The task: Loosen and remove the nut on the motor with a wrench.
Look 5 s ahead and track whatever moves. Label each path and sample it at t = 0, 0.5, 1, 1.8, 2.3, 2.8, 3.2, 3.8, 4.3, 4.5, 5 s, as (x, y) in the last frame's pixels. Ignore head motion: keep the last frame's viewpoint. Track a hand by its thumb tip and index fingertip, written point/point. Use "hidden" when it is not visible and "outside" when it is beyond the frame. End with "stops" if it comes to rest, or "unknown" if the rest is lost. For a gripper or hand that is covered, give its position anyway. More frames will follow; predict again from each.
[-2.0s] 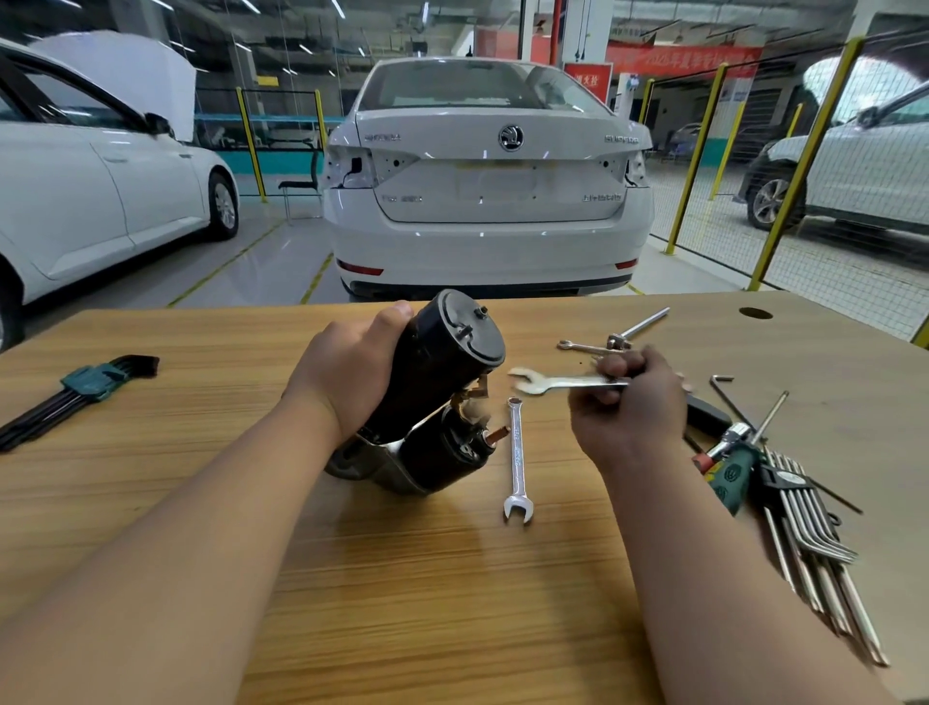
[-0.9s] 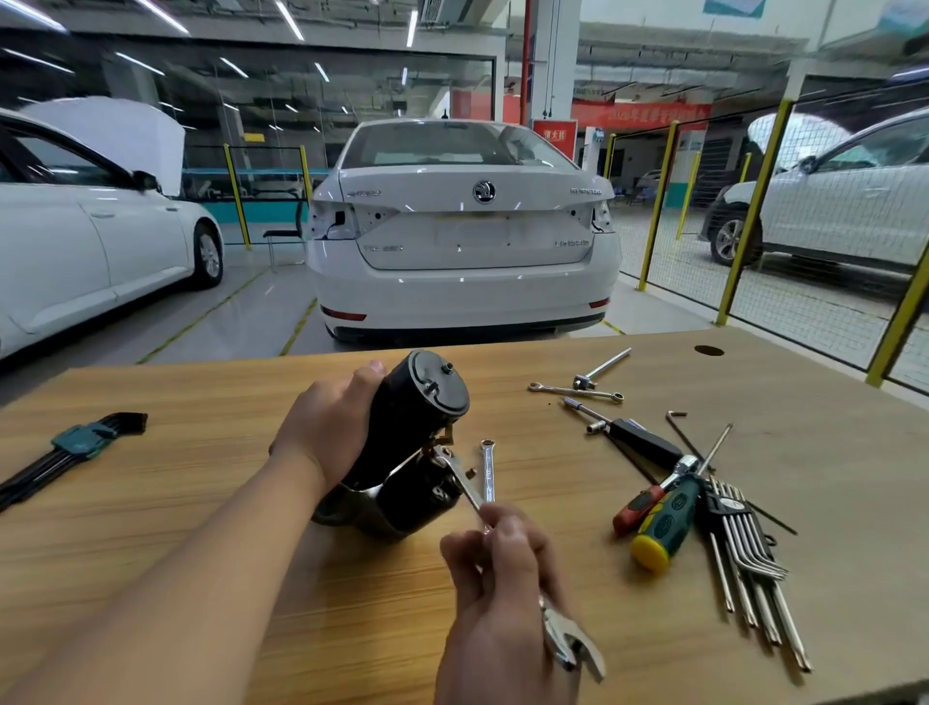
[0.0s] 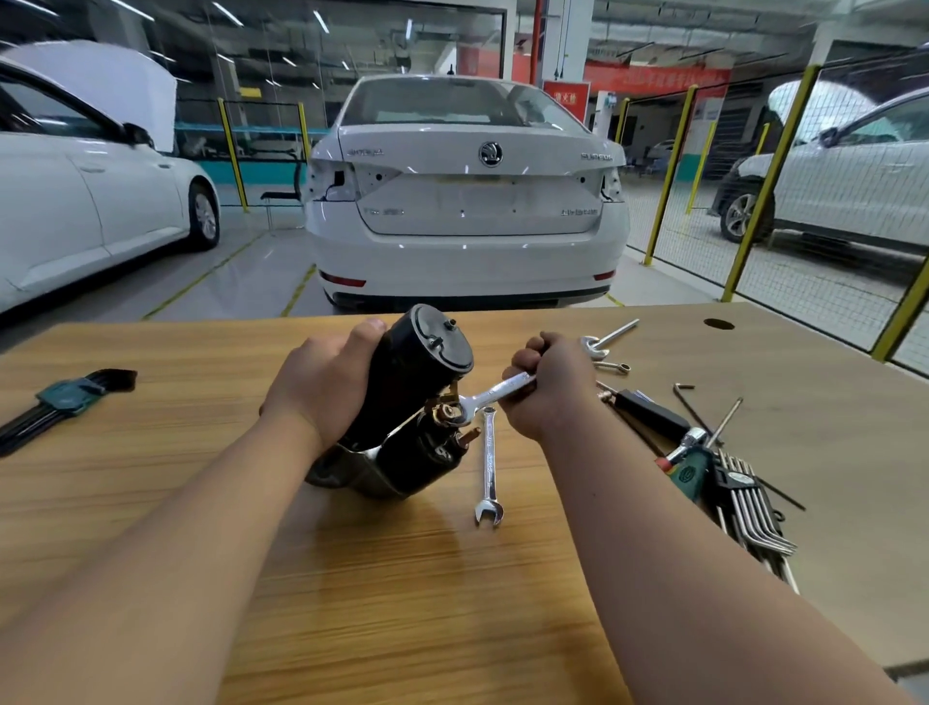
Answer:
large double open-end wrench: (525, 381) (581, 408) (581, 451) (550, 405) (539, 379) (561, 377) (561, 431) (552, 405) (472, 327) (548, 338) (566, 439)
left hand: (369, 314)/(387, 353) (370, 313)/(380, 361) (375, 312)/(373, 372) (370, 312)/(361, 371) (374, 310)/(365, 370) (377, 313)/(371, 368) (381, 311)/(366, 373) (376, 313)/(380, 360) (372, 315)/(373, 379) (373, 315)/(367, 382) (373, 311)/(379, 366)
right hand: (531, 342)/(531, 343) (611, 366)/(608, 381) (611, 426)/(611, 429) (563, 386)/(567, 379) (542, 345)/(549, 344) (576, 337)/(581, 345) (592, 403)/(591, 412) (587, 360)/(584, 376) (461, 273)/(462, 293) (561, 300)/(549, 307) (609, 398)/(591, 438)

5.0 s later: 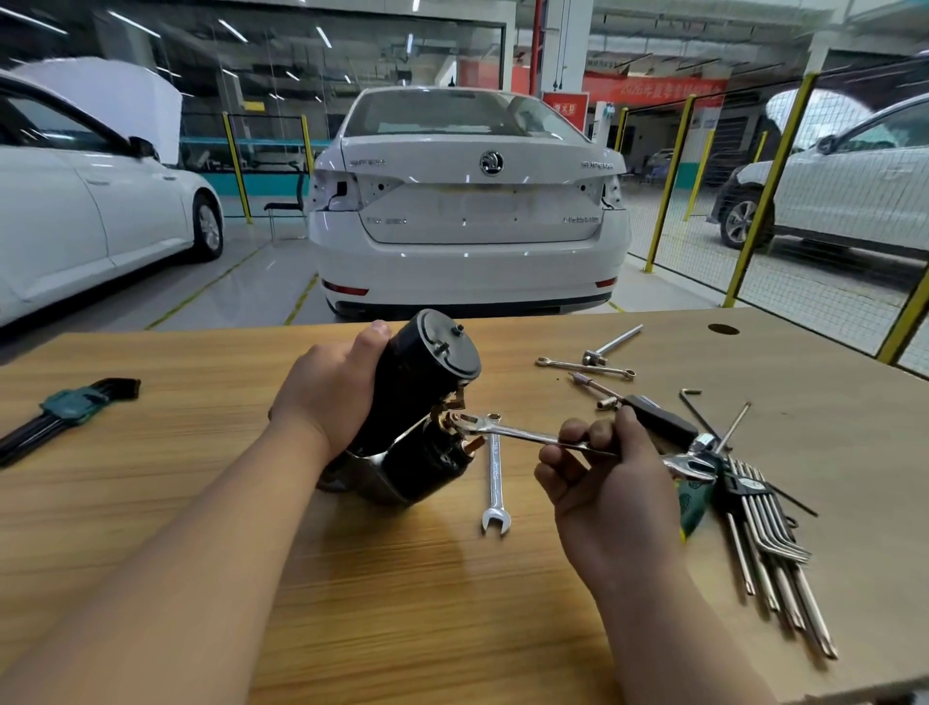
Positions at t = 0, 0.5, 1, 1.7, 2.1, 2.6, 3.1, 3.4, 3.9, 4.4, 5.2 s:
large double open-end wrench: (573, 445) (581, 453) (575, 467) (535, 384) (481, 363) (584, 410) (605, 434) (476, 410) (481, 408) (589, 440) (477, 406)
right hand: (616, 402)/(600, 443) (616, 411)/(595, 446) (602, 425)/(578, 455) (545, 344)/(537, 364) (458, 299)/(466, 328) (599, 369)/(596, 385) (597, 340)/(582, 364) (451, 421)/(458, 421) (444, 415)/(456, 421) (570, 349)/(561, 362) (440, 415)/(464, 419)

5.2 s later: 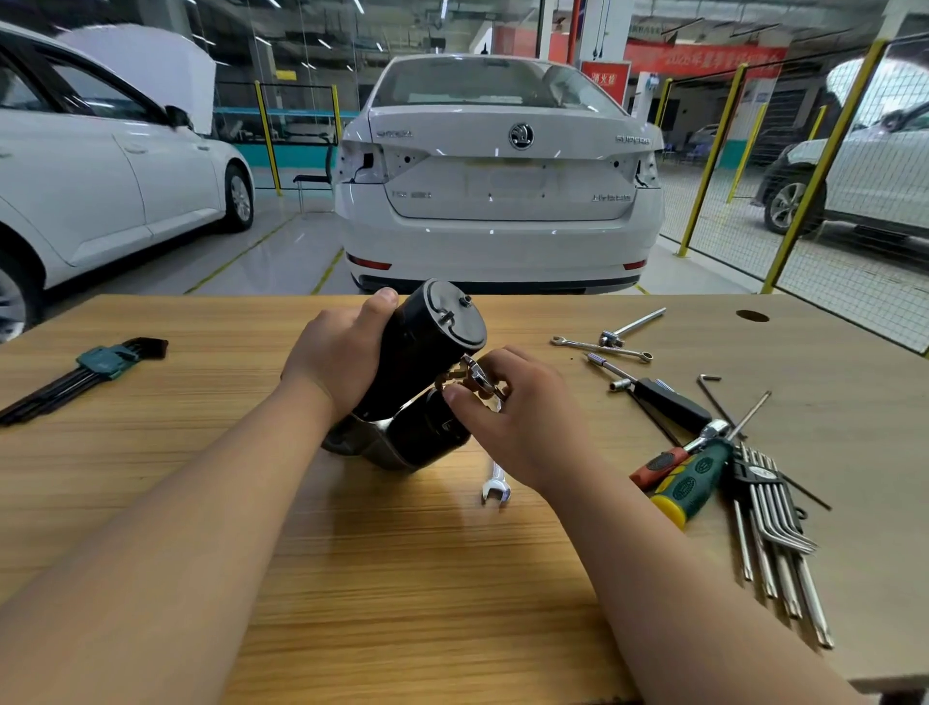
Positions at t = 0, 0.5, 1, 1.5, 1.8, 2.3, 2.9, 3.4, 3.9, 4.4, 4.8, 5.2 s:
large double open-end wrench: (482, 378) (475, 381) (466, 382) (479, 384) (476, 390) (532, 402) (567, 426) stops
small metal nut: (453, 385) (453, 387) (453, 388) (454, 387) (457, 388) (456, 389) (457, 387) (540, 387) hidden hidden hidden (535, 423)
right hand: (445, 385)/(468, 390) (441, 386)/(457, 382) (448, 394)/(450, 390) (443, 387)/(463, 400) (457, 397)/(450, 379) (499, 400)/(521, 379) (435, 389)/(458, 397) (531, 384)/(523, 379) (522, 409)/(518, 390) (424, 387)/(438, 373) (439, 379)/(458, 378) (541, 371)/(535, 392)

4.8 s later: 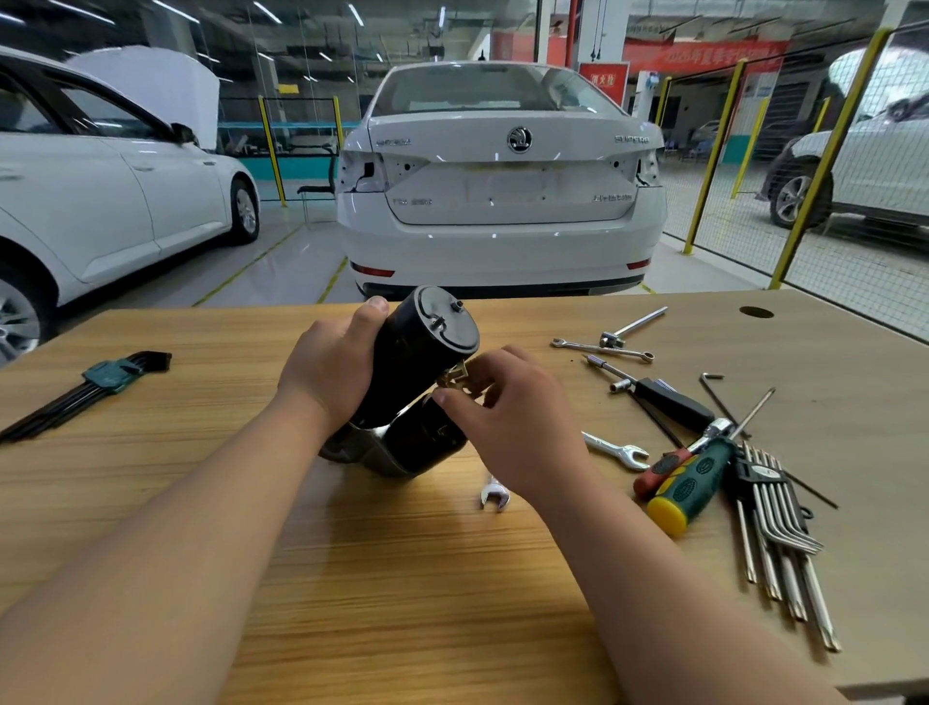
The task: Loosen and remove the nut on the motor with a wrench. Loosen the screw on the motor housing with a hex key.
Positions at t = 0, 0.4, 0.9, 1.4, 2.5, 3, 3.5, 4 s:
black and silver starter motor: (405, 384) (405, 383) (390, 399) (388, 400) (386, 408) (363, 417) (339, 426) (367, 409)
left hand: (381, 296)/(377, 357) (382, 297)/(373, 357) (331, 330)/(340, 378) (354, 351)/(382, 372) (418, 464)/(412, 371) unknown
right hand: (433, 385)/(452, 384) (536, 374)/(531, 395) (471, 409)/(457, 417) (452, 400)/(443, 435) (436, 429)/(455, 365) unknown

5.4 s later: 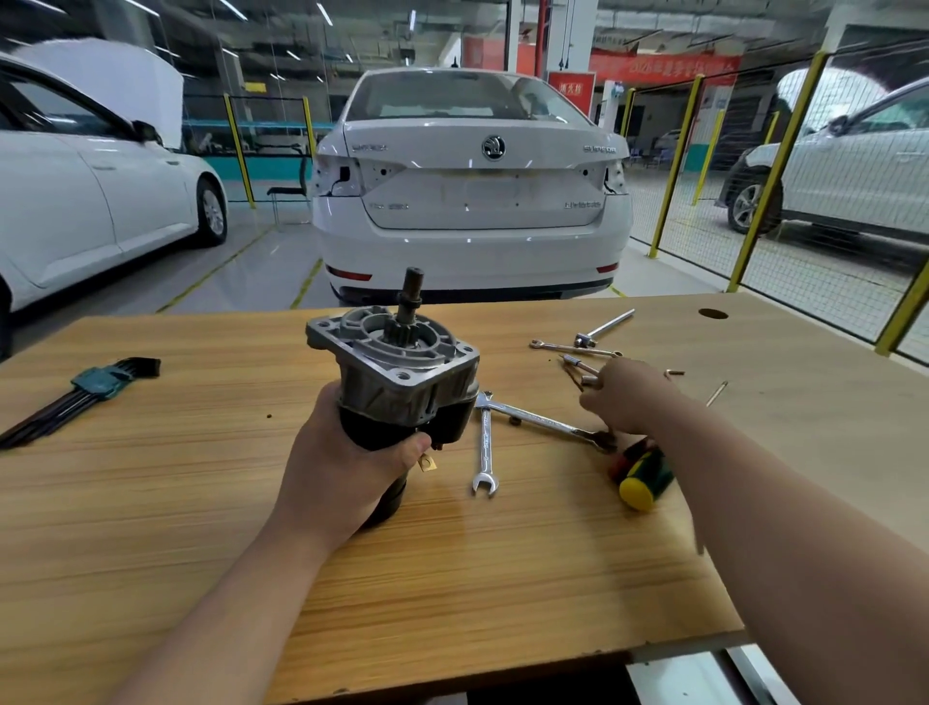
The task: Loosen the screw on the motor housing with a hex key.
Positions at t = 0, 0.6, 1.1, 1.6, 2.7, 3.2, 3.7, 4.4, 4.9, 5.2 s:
black and silver starter motor: (398, 390) (362, 403) (382, 400) (418, 437) (395, 419) (398, 415) (401, 406) stops
thin dark hex key: hidden (508, 379) (471, 335) (470, 343) (447, 478) (444, 453) (439, 447) (437, 444) (440, 452) (442, 444)
left hand: (428, 446)/(387, 384) (421, 465)/(365, 391) (424, 456)/(358, 381) (404, 476)/(396, 383) (356, 396)/(370, 399) (423, 458)/(380, 375) (398, 437)/(378, 366) (421, 435)/(370, 365) stops
right hand: (587, 397)/(604, 407) (509, 378)/(489, 369) (450, 353)/(430, 351) (447, 362)/(434, 345) (449, 477)/(441, 470) (446, 453)/(439, 456) (439, 450)/(429, 447) (434, 446)/(426, 451) (439, 448)/(436, 444) (443, 440)/(449, 444)

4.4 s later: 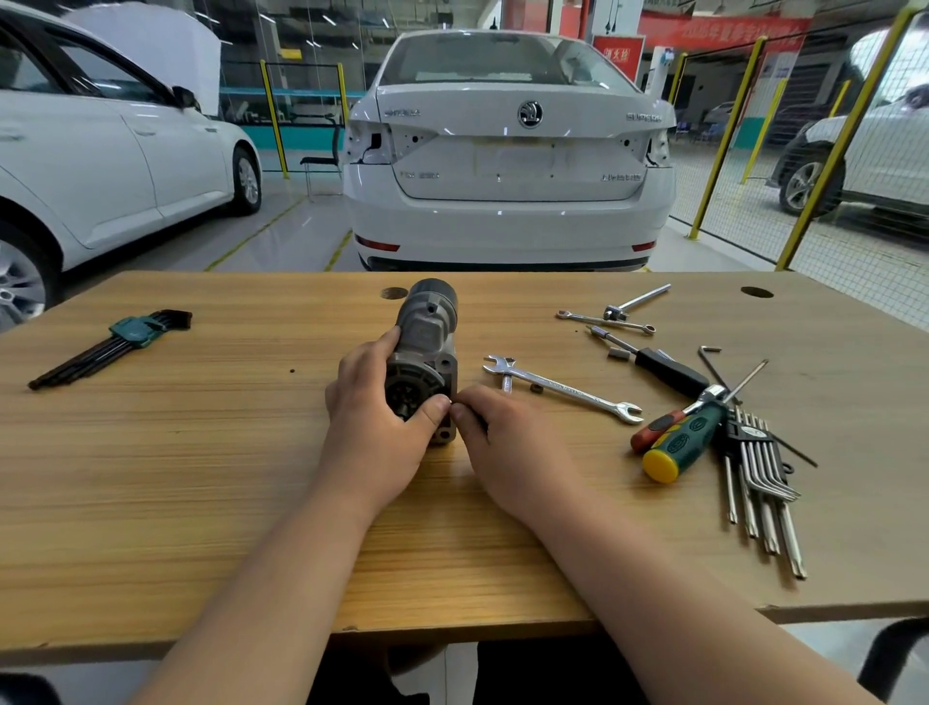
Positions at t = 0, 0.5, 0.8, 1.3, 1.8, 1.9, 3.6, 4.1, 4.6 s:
thin dark hex key: (454, 403) (457, 409) (460, 402) (485, 394) (505, 394) (502, 393) hidden hidden (460, 376)
right hand: (452, 404)/(443, 410) (456, 407)/(454, 403) (461, 399)/(467, 404) (452, 386)/(486, 380) (550, 365)/(527, 369) (544, 358)/(521, 362) (355, 362)/(356, 319) (352, 356)/(352, 344) (464, 290)/(439, 295)

